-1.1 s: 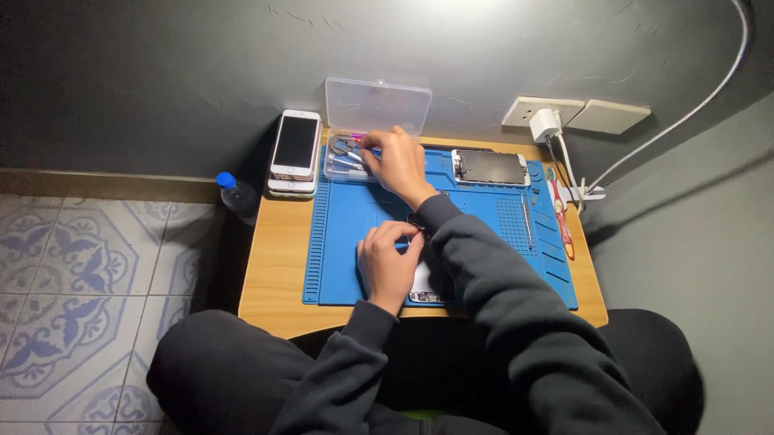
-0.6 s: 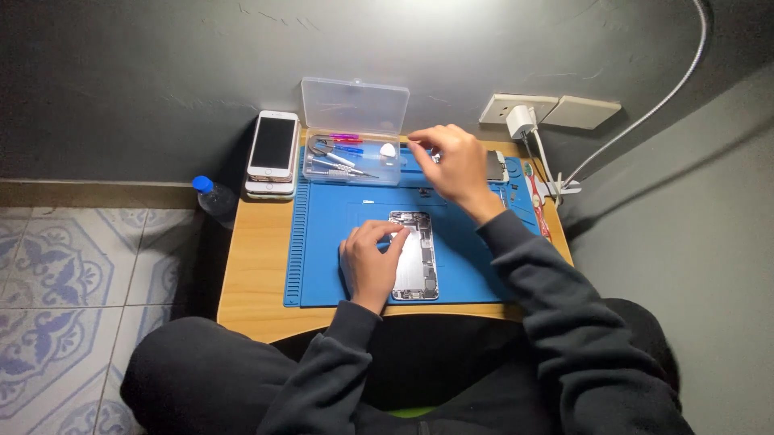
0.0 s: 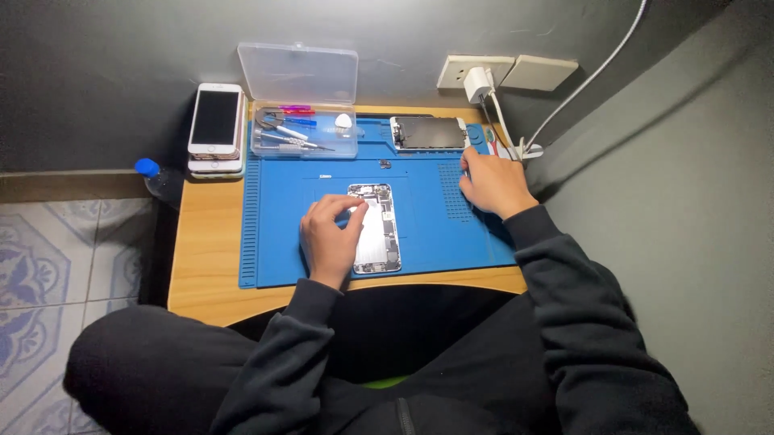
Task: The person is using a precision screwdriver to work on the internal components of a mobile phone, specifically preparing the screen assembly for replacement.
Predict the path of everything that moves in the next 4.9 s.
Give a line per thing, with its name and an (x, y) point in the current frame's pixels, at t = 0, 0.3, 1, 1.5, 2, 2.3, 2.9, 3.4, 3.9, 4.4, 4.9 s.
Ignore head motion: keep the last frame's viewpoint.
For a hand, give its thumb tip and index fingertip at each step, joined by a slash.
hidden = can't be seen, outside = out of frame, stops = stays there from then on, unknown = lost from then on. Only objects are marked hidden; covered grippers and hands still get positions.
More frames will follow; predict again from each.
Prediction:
metal tweezers: hidden hidden (439, 180) (434, 186) (432, 173) (420, 183) (417, 183) (419, 183) (418, 182) (420, 182) (400, 155)
left hand: (366, 204)/(363, 204) (366, 204)/(366, 202) (377, 210)/(373, 208) (383, 213)/(377, 214) (392, 222)/(390, 224) (392, 224)/(392, 224) (389, 221)/(390, 223) (387, 221)/(390, 219) (386, 220)/(390, 220) (385, 218)/(386, 216) (372, 222)/(358, 208)
right hand: (461, 179)/(467, 171) (462, 173)/(463, 179) (441, 181)/(440, 179) (432, 189)/(438, 190) (418, 188)/(411, 189) (407, 198)/(399, 200) (402, 199)/(395, 201) (404, 194)/(400, 199) (402, 195)/(399, 200) (404, 195)/(401, 200) (374, 158)/(375, 162)

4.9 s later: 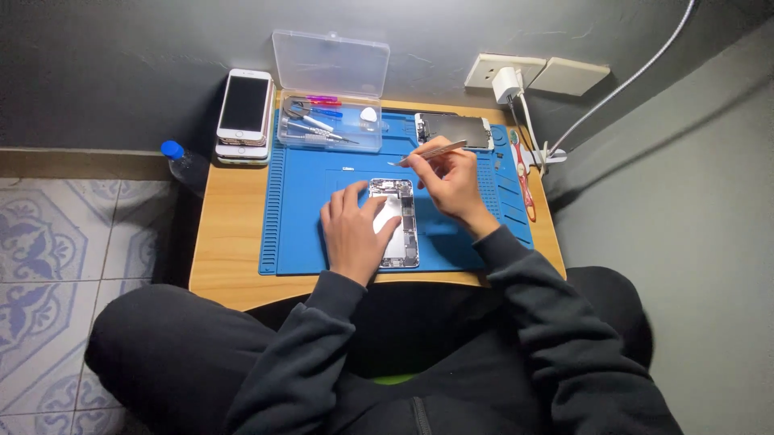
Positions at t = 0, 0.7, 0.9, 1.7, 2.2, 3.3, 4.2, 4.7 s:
metal tweezers: (433, 152) (376, 147) (374, 149) (372, 145) (455, 157) (495, 170) (491, 177) (488, 182)
left hand: (396, 218)/(382, 204) (396, 220)/(382, 207) (395, 219)/(382, 208) (395, 219)/(383, 207) (406, 213)/(382, 193) (399, 212)/(379, 185) (400, 212)/(379, 191) (396, 217)/(377, 192)
right hand: (406, 154)/(406, 158) (359, 149)/(356, 145) (357, 150)/(355, 146) (358, 149)/(354, 145) (434, 147)/(434, 140) (496, 174)/(495, 165) (443, 158)/(444, 158) (339, 122)/(342, 112)

